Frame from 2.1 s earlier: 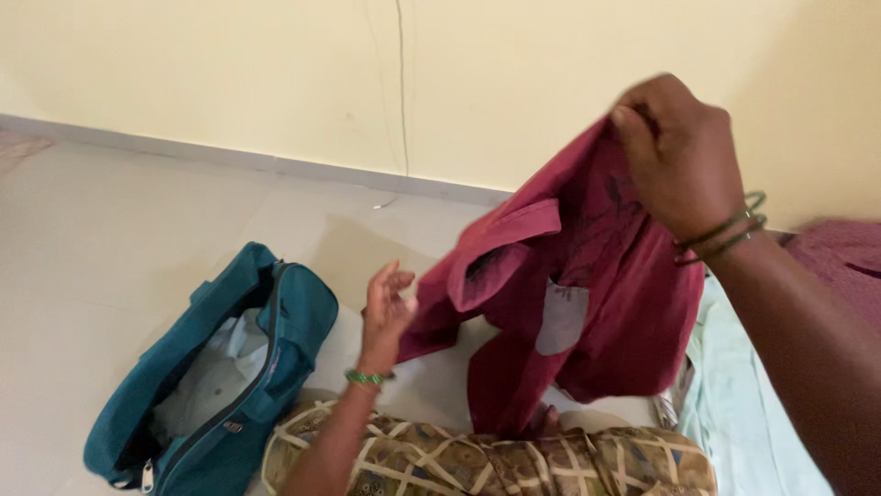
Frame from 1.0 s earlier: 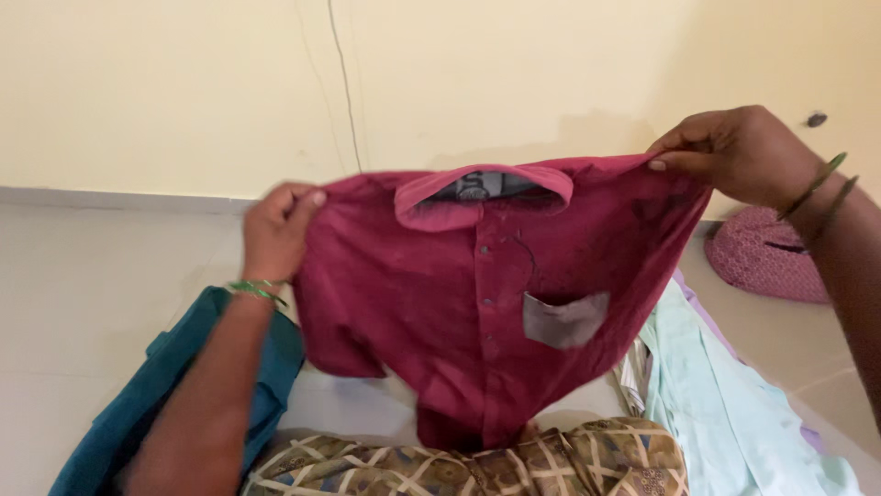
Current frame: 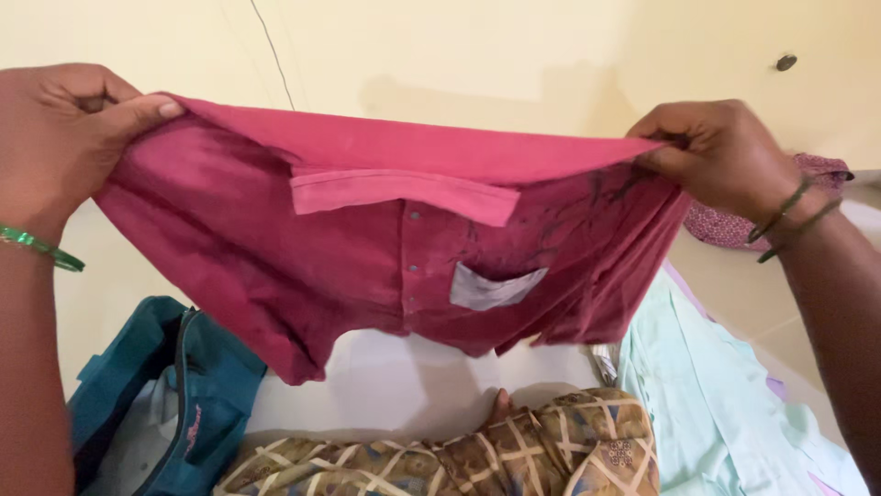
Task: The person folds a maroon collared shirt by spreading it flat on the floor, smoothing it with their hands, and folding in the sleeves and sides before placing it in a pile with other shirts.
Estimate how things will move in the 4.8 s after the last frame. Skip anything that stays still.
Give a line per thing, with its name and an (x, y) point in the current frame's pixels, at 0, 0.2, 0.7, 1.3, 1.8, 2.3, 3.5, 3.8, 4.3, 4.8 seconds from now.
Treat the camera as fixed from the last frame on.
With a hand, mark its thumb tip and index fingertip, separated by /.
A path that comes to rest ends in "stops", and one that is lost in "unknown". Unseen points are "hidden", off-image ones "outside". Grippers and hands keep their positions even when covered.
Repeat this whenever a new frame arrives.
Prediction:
maroon collared shirt: (413, 248) (417, 251) (395, 264) (458, 258) (504, 205) (606, 188) (436, 315) (418, 320) (403, 309) (427, 305)
left hand: (165, 95)/(151, 111) (163, 72)/(150, 102) (135, 83)/(142, 105) (218, 174)/(226, 177) (363, 39)/(367, 55) (381, 10)/(384, 21) (295, 255)/(302, 251) (278, 266)/(277, 253) (399, 447)/(379, 379) (400, 445)/(364, 374)
right hand: (639, 154)/(631, 152) (639, 139)/(636, 141) (575, 200)/(575, 206) (702, 120)/(685, 134) (758, 108)/(751, 117) (742, 224)/(738, 215) (512, 320)/(514, 307) (510, 327)/(512, 313) (534, 375)/(532, 357) (560, 414)/(565, 408)

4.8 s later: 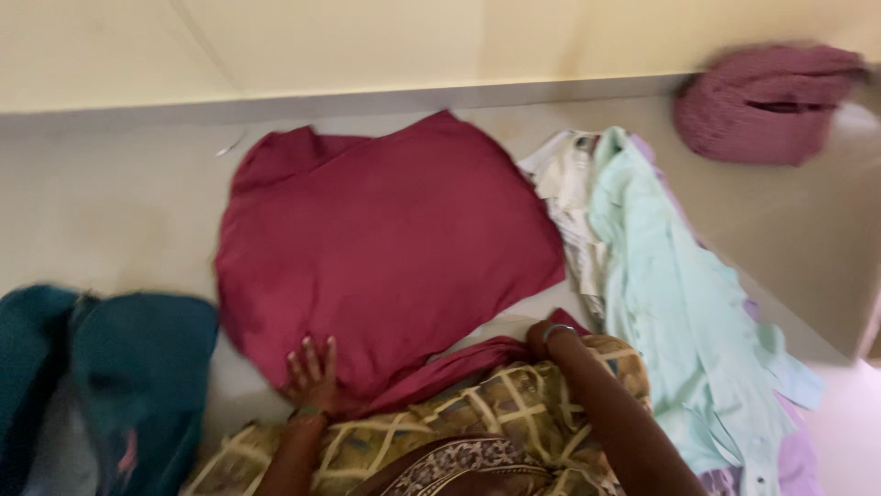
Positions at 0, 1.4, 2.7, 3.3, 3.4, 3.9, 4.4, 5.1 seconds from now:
maroon collared shirt: (392, 255) (368, 248) stops
left hand: (372, 407)/(327, 339) (319, 338)/(310, 314) (289, 335)/(262, 323) (273, 335)/(247, 323) (267, 340)/(240, 331) (290, 311)/(277, 291) (288, 320)/(262, 299) (302, 315)/(284, 290)
right hand: (532, 357)/(537, 350) (357, 325)/(358, 299) (502, 252)/(517, 221) (507, 251)/(523, 222) (508, 252)/(524, 223) (330, 323)/(322, 293) (424, 233)/(429, 202) (374, 161)/(375, 161)

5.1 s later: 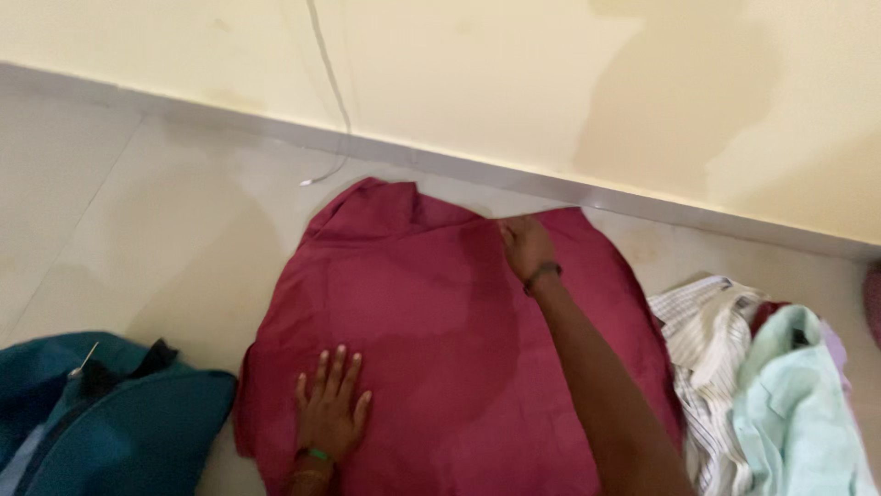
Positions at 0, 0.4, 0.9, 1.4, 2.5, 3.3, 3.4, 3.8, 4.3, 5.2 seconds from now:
maroon collared shirt: (454, 358) (470, 341) (448, 345) (442, 356) (478, 381) stops
teal duffel bag: (90, 427) (90, 427) (90, 427) (90, 427) (90, 427) (90, 427) (90, 427) (107, 446) (115, 407) (115, 407)
left hand: (368, 389)/(356, 350) (375, 380)/(362, 342) (374, 379)/(364, 343) (370, 378)/(359, 341) outside outside outside/(381, 463) (277, 442)/(290, 398) (285, 384)/(273, 348) (379, 339)/(375, 307)
right hand: (503, 227)/(504, 224) (481, 202)/(482, 199) (471, 131)/(468, 129) (401, 164)/(396, 128) (645, 470)/(643, 453) outside outside outside outside (544, 331)/(575, 296)

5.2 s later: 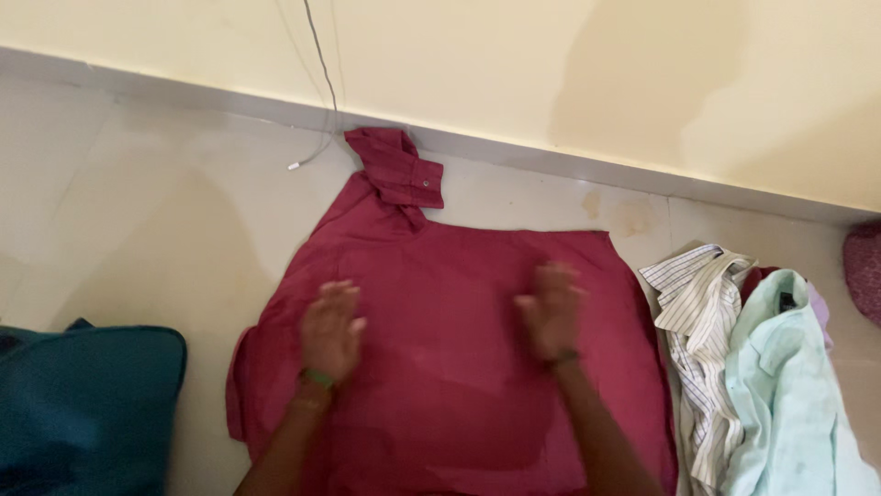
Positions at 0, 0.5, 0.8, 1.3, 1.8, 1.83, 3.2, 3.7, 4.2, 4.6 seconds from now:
left hand: (357, 318)/(351, 287) (340, 291)/(324, 254) (330, 287)/(317, 251) (324, 289)/(319, 259) (302, 342)/(284, 311) (301, 344)/(283, 313) (297, 365)/(272, 331) (286, 364)/(271, 334) (289, 313)/(292, 285) (287, 323)/(294, 289)
right hand: (519, 300)/(546, 265) (488, 272)/(500, 237) (560, 262)/(579, 233) (589, 277)/(614, 253) (523, 328)/(543, 292) (526, 327)/(546, 291) (274, 257)/(280, 222) (273, 262)/(283, 223) (288, 355)/(285, 316) (289, 461)/(266, 421)

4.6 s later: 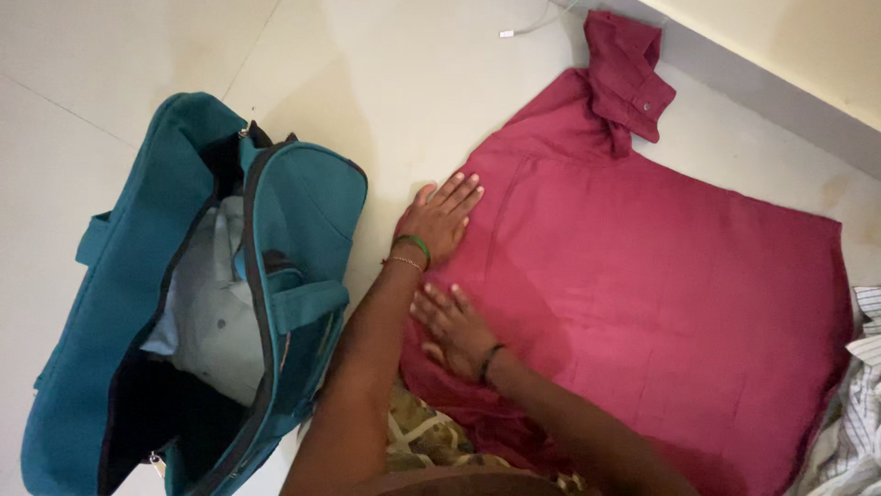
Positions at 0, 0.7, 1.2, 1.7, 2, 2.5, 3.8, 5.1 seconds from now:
left hand: (462, 219)/(478, 188) (461, 217)/(475, 185) (467, 216)/(480, 182) (466, 218)/(478, 185) (463, 217)/(478, 182) (467, 218)/(482, 189) (480, 292)/(471, 253) (485, 214)/(487, 180)
right hand: (428, 343)/(416, 301) (437, 421)/(409, 375) (442, 384)/(413, 361) (455, 379)/(430, 363) (433, 338)/(434, 290) (471, 391)/(451, 377) (757, 411)/(812, 398) (785, 288)/(834, 266)

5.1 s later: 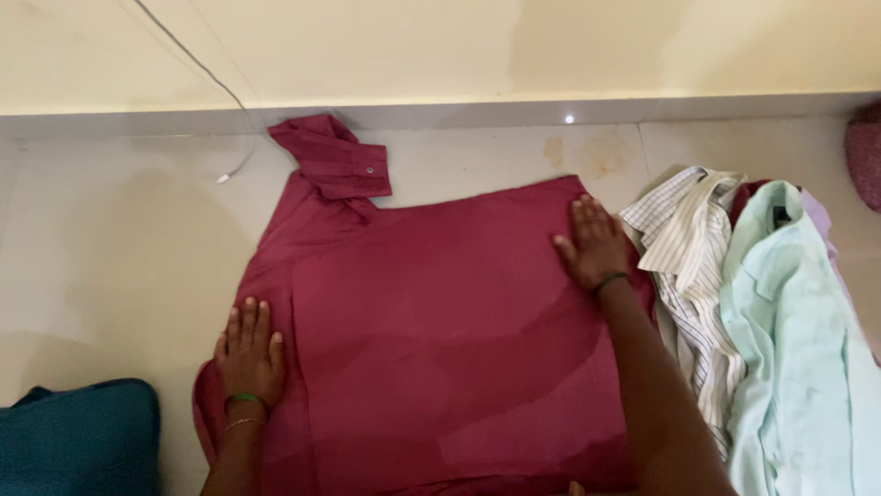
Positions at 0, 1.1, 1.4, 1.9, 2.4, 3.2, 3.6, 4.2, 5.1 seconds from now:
left hand: (277, 334)/(262, 303) (323, 296)/(307, 262) (322, 295)/(304, 262) (350, 385)/(324, 349) (323, 402)/(290, 372) (316, 396)/(282, 367) (336, 426)/(305, 396) (344, 435)/(308, 403) (331, 445)/(271, 428)
right hand: (555, 239)/(574, 201) (522, 220)/(536, 184) (581, 206)/(613, 182) (481, 339)/(487, 293) (604, 317)/(632, 286) (537, 313)/(562, 279) (391, 418)/(402, 360) (582, 376)/(604, 331) (603, 446)/(649, 379)

